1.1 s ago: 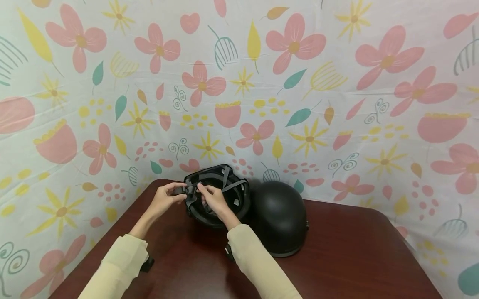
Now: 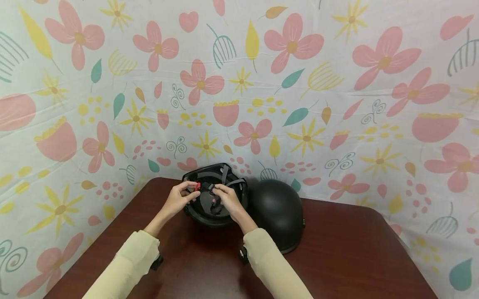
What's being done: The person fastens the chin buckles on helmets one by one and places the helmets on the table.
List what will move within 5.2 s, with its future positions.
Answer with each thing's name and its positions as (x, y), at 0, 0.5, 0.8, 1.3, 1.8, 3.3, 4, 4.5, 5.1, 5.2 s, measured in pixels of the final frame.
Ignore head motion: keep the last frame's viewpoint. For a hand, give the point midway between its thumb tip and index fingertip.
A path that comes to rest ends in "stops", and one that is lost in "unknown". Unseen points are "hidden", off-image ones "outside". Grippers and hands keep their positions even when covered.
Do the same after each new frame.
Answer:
left hand: (207, 189) (210, 193) (211, 196) (212, 198) (213, 197) (197, 190) (194, 192) stops
right hand: (219, 188) (221, 195) (222, 198) (220, 201) (218, 200) (249, 185) (247, 190) (250, 195) (247, 200) (247, 200)

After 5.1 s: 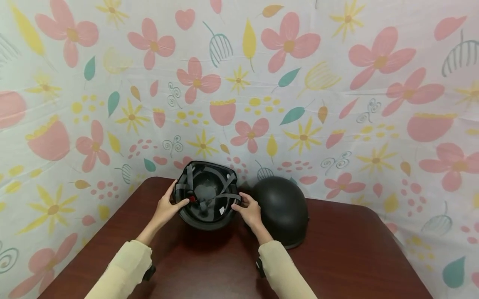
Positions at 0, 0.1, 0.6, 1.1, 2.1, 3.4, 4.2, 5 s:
left hand: (189, 189) (189, 189) (188, 189) (188, 189) (190, 190) (195, 189) stops
right hand: (244, 199) (244, 199) (242, 205) (240, 209) (241, 207) (200, 181) stops

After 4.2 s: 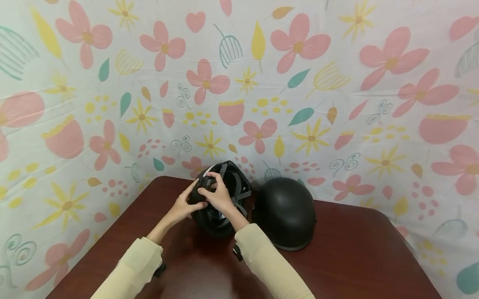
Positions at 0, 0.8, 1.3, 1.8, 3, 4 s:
black helmet with grey straps and red buckle: (219, 199) (211, 198) (208, 196) (207, 194) (206, 199) (211, 200)
left hand: (208, 190) (206, 188) (210, 186) (201, 184) (197, 183) (203, 183)
right hand: (210, 180) (210, 179) (217, 178) (222, 184) (235, 179) (242, 183)

